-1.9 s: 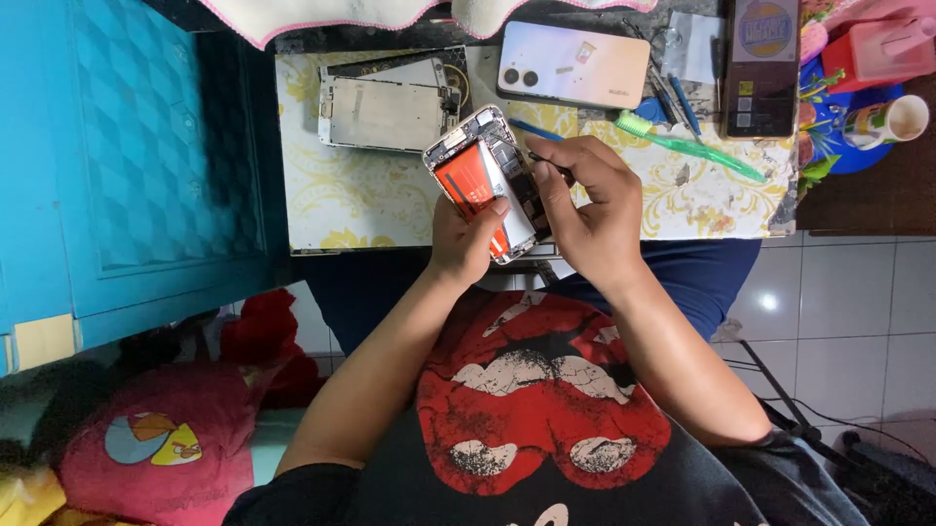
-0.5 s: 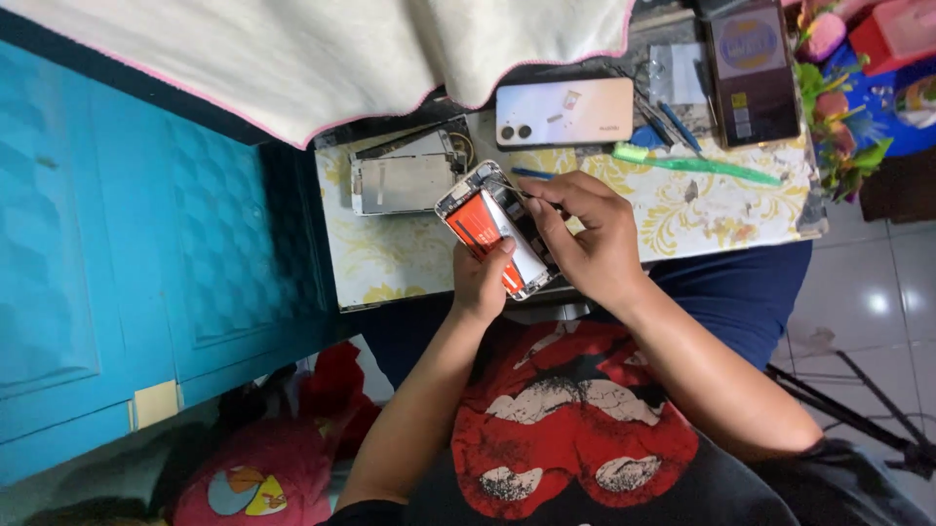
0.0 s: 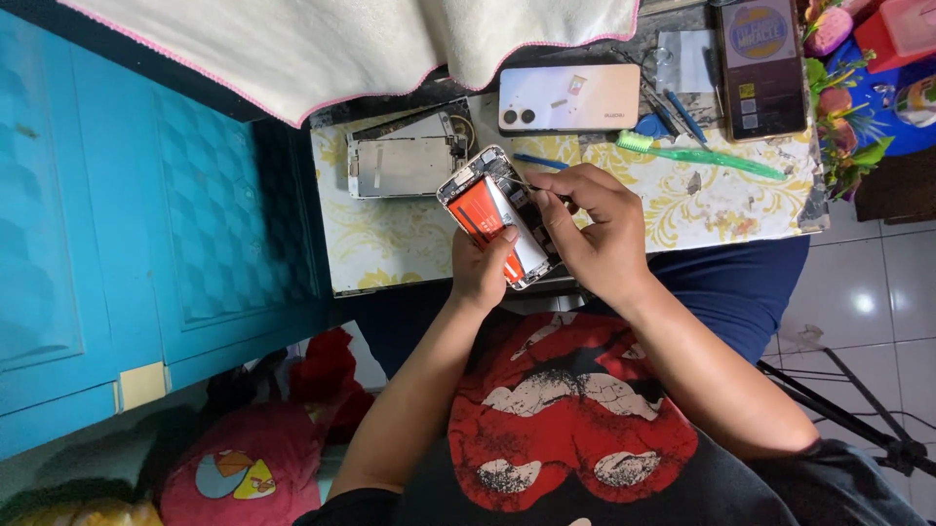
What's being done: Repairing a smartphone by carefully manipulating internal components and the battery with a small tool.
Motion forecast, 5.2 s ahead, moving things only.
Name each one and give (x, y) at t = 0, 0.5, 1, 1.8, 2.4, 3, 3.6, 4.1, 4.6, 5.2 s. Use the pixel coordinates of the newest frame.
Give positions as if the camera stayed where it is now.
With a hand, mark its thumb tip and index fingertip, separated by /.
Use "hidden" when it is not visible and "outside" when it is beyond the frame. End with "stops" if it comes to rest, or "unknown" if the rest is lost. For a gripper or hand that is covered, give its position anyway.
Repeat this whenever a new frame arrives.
opened smartphone with red and white battery: (500, 216) (499, 221) (502, 214) (495, 211) (490, 197) (542, 219) (500, 220) (475, 206) (483, 213) (493, 232)
small precision screwdriver: (537, 190) (521, 202) (586, 180) (593, 176) (574, 213) hidden hidden (574, 172) (569, 173) (554, 180)
left hand: (511, 228)/(503, 207) (521, 226)/(521, 214) (494, 225)/(498, 219) (498, 225)/(497, 207) (481, 207)/(474, 183) (429, 194)/(517, 192) (469, 187)/(517, 172) (424, 183)/(493, 166) (436, 189)/(499, 170) (451, 210)/(515, 188)
right hand: (542, 188)/(529, 177) (527, 205)/(515, 197) (598, 191)/(571, 193) (602, 198)/(581, 186) (543, 232)/(559, 224) (573, 159)/(574, 173) (617, 167)/(594, 169) (575, 171)/(567, 169) (569, 178)/(569, 168) (565, 183)/(558, 176)

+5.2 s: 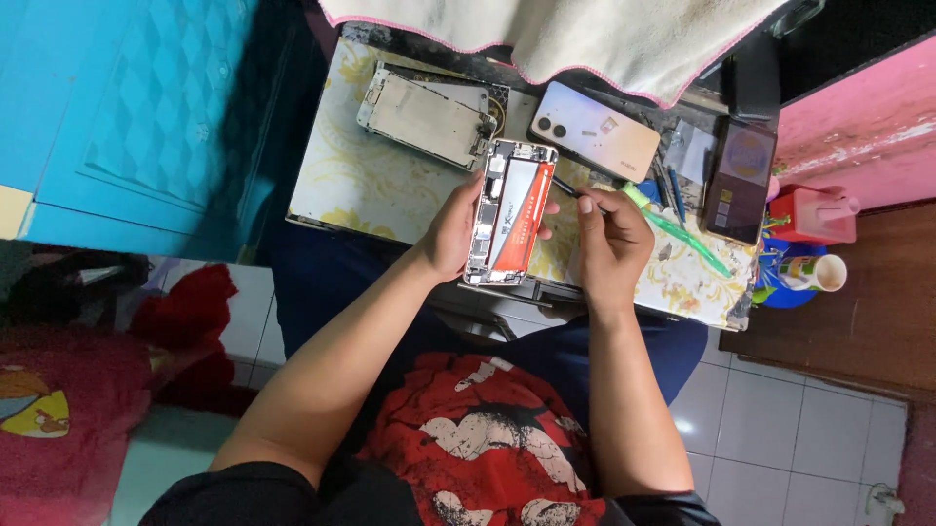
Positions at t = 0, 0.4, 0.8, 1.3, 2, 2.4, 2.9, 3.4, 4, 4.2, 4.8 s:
opened smartphone with red and white battery: (509, 213) (510, 217) (512, 216) (518, 216) (516, 218) (508, 222) (501, 235) stops
small precision screwdriver: (576, 193) (573, 196) (574, 195) (573, 193) (544, 178) (537, 168) (518, 156) (530, 160) stops
left hand: (483, 173)/(545, 182) (494, 186)/(540, 179) (493, 187)/(540, 175) (492, 163)/(536, 170) (484, 174)/(528, 179) (486, 180)/(531, 187) (491, 182)/(539, 184) (483, 185)/(525, 236) (476, 184)/(525, 232) (479, 185)/(532, 230) (476, 184)/(533, 228)
right hand: (586, 199)/(581, 191) (578, 200)/(577, 196) (576, 200)/(576, 195) (569, 195)/(569, 189) (552, 185)/(551, 176) (552, 181)/(543, 171) (529, 154)/(539, 188) (536, 155)/(544, 175) (548, 158)/(551, 177) (540, 160)/(536, 168) (543, 155)/(536, 163)

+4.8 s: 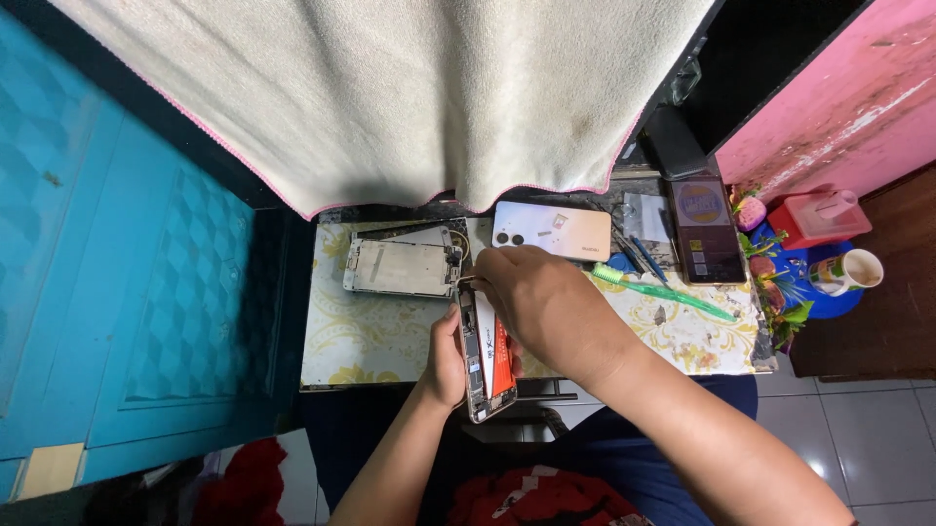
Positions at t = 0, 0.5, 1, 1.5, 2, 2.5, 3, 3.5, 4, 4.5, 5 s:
small precision screwdriver: (472, 278) (467, 278) (485, 271) (485, 260) (487, 263) (486, 264) (482, 268) (482, 268) (483, 268) (479, 270) (486, 268)
left hand: (449, 306)/(513, 328) (448, 304)/(511, 323) (453, 295)/(488, 295) (456, 290)/(496, 290) (457, 291)/(500, 291) (458, 290)/(499, 288) (455, 286)/(493, 293) (455, 282)/(492, 301) (454, 291)/(494, 294) (456, 284)/(486, 306) (454, 279)/(485, 305)
right hand: (485, 275)/(485, 281) (480, 276)/(472, 275) (469, 283)/(485, 254) (482, 271)/(493, 238) (482, 272)/(497, 241) (485, 272)/(500, 243) (480, 279)/(491, 252) (481, 279)/(492, 252) (482, 278)/(489, 254) (480, 276)/(482, 258) (490, 272)/(493, 249)

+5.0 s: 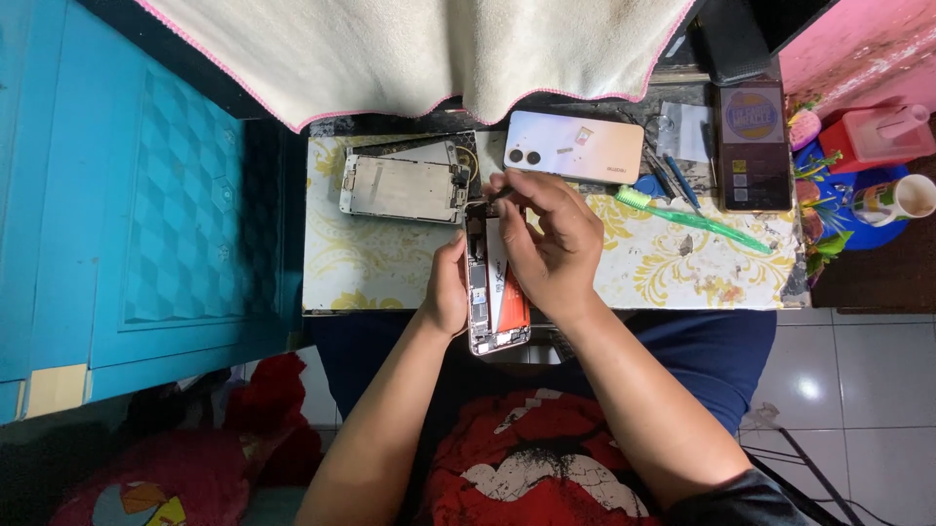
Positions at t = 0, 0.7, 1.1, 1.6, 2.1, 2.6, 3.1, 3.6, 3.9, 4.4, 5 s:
small precision screwdriver: (499, 196) (502, 194) (504, 193) (504, 193) (538, 192) (557, 218) (535, 221) (499, 221) (492, 216) (483, 210) (469, 208)
left hand: (463, 208)/(497, 238) (414, 254)/(441, 270) (408, 258)/(434, 271) (463, 216)/(502, 232) (461, 236)/(500, 191) (448, 233)/(503, 201) (453, 235)/(510, 204) (462, 233)/(509, 201) (457, 228)/(506, 195) (457, 223)/(503, 192) (465, 230)/(512, 212)
right hand: (504, 201)/(509, 174) (505, 203)/(517, 171) (508, 204)/(521, 171) (505, 205)/(519, 172) (537, 195)/(563, 190) (563, 222)/(555, 209) (538, 224)/(538, 219) (504, 224)/(501, 218) (500, 221)/(495, 210) (492, 214)/(484, 209) (476, 199)/(481, 212)

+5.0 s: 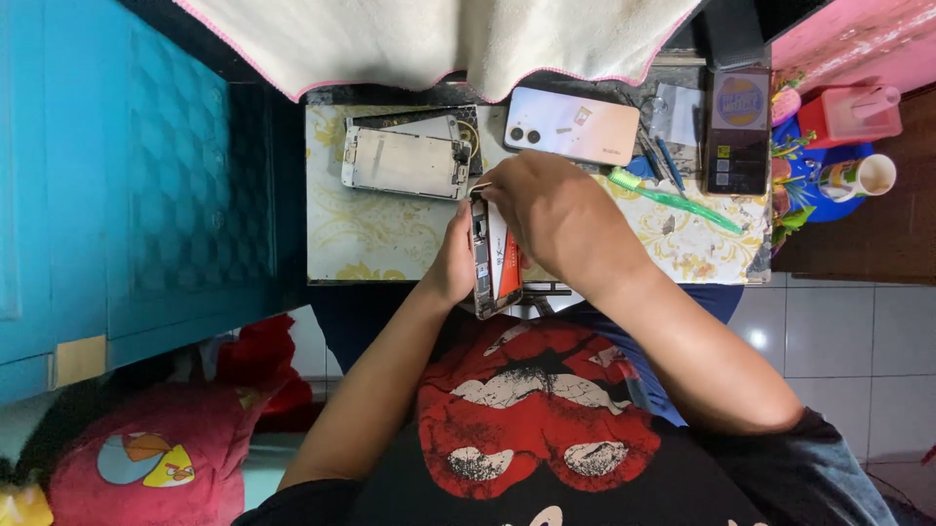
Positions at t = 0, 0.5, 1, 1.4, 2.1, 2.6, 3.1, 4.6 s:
small precision screwdriver: (481, 188) (475, 191) (476, 190) (476, 190) (463, 166) (479, 162) (473, 162) (487, 151)
left hand: (470, 204)/(514, 187) (468, 207)/(521, 202) (472, 205)/(528, 199) (470, 203)/(514, 191) (459, 190)/(500, 188) (465, 187)/(504, 185) (469, 178)/(509, 180) (460, 180)/(518, 184)
right hand: (489, 180)/(492, 192) (477, 187)/(497, 197) (487, 183)/(505, 202) (484, 187)/(484, 184) (460, 170)/(479, 161) (471, 164)/(488, 149) (466, 165)/(477, 151) (479, 154)/(503, 149)

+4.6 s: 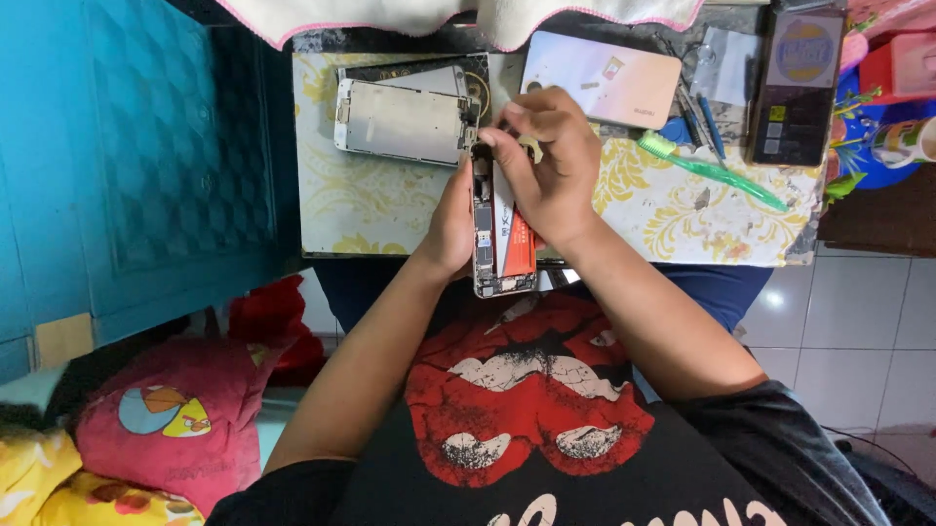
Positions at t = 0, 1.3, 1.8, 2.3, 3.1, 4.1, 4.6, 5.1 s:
small precision screwdriver: (497, 127) (500, 130) (505, 128) (512, 126) (518, 120) (619, 86) (635, 77) (636, 69)
left hand: (467, 156)/(533, 160) (471, 160)/(533, 156) (474, 156)/(529, 143) (483, 174)/(539, 163) (475, 162)/(530, 155) (455, 165)/(518, 166) stops
right hand: (488, 131)/(515, 127) (493, 139)/(522, 139) (497, 135)/(518, 118) (505, 143)/(524, 102) (517, 134)/(536, 95) (624, 89)/(659, 62) (623, 85)/(644, 65) (613, 92)/(641, 47)

